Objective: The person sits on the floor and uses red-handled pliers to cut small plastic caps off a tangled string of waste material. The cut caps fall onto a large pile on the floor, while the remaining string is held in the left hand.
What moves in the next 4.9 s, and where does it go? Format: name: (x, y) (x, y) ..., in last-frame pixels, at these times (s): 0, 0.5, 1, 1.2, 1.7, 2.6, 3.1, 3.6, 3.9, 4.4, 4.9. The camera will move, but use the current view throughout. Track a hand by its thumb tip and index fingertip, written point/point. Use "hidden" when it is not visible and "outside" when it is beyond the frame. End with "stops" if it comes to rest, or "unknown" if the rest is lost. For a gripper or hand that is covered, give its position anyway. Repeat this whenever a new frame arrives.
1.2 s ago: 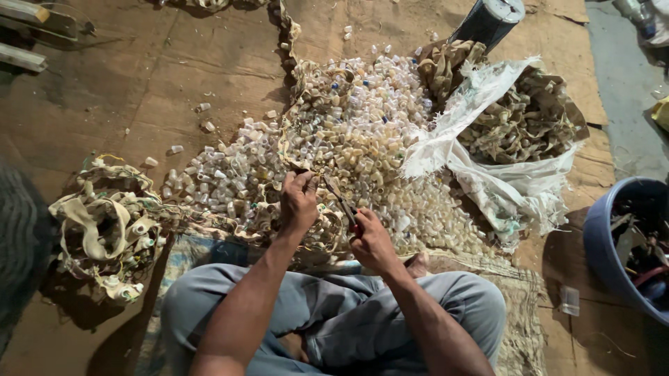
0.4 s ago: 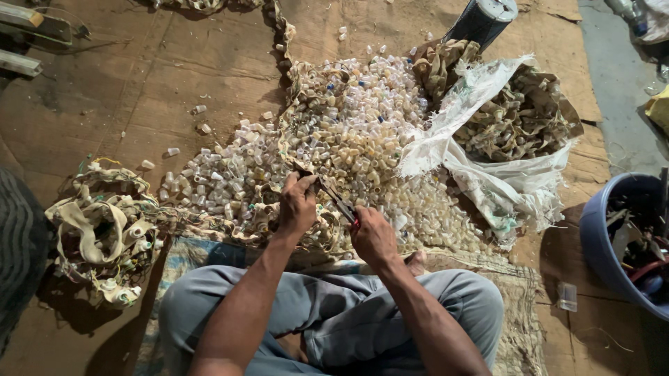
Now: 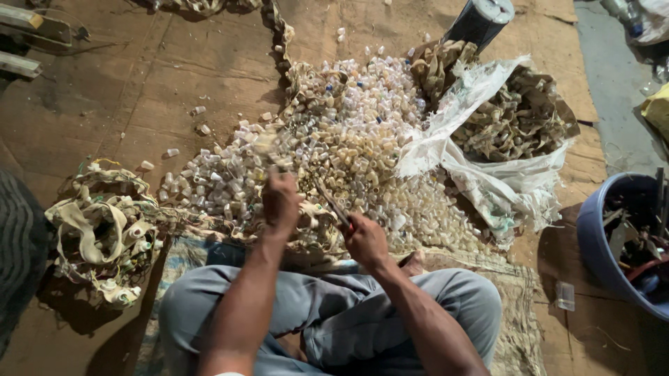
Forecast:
red-handled pliers: (336, 208) (345, 214) (357, 201) (369, 187) (362, 189) (361, 199) (347, 209) (363, 183) (340, 220) (331, 212) (331, 211)
long beige fabric string with plastic caps: (278, 165) (290, 170) (305, 173) (324, 187) (323, 185) (303, 178) (284, 171) (296, 173) (286, 168) (292, 170) (293, 170)
left hand: (291, 179)/(291, 185) (305, 182)/(302, 183) (321, 197)/(322, 195) (331, 217)/(330, 207) (333, 201)/(318, 202) (315, 191)/(304, 193) (293, 180)/(285, 187) (313, 187)/(299, 186) (300, 178)/(285, 179) (307, 181)/(292, 182) (308, 183)/(293, 183)
right hand: (341, 224)/(346, 229) (338, 226)/(341, 232) (351, 211)/(347, 210) (351, 204)/(351, 198) (348, 204)/(355, 193) (356, 202)/(346, 208) (334, 221)/(329, 223) (345, 217)/(348, 192) (350, 248)/(340, 207) (346, 248)/(337, 210) (341, 249)/(338, 211)

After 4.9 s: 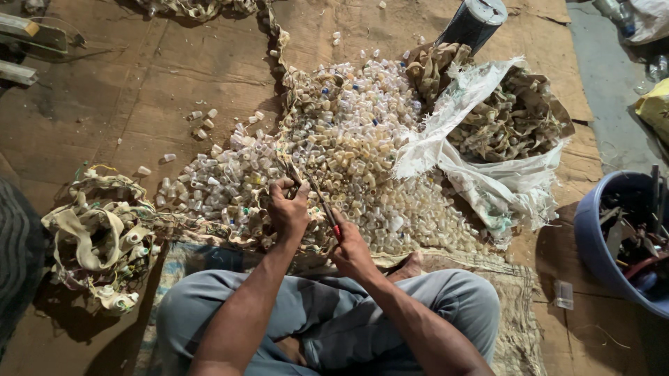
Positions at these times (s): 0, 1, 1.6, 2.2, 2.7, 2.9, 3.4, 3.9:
red-handled pliers: (329, 213) (333, 211) (344, 205) (364, 184) (367, 182) (369, 188) (364, 189) (337, 214)
long beige fabric string with plastic caps: (292, 172) (280, 165) (301, 170) (325, 190) (318, 187) (310, 185) (295, 180) (286, 173)
left hand: (307, 185)/(292, 186) (290, 176)/(283, 169) (308, 193)/(305, 170) (331, 208)/(328, 213) (334, 212)/(319, 200) (325, 201)/(311, 196) (313, 190)/(293, 191) (299, 179)/(282, 180)
right hand: (340, 251)/(337, 213) (330, 230)/(333, 239) (339, 224)/(332, 212) (342, 208)/(352, 197) (349, 207)/(359, 193) (358, 201)/(362, 197) (346, 214)/(349, 201) (346, 248)/(339, 210)

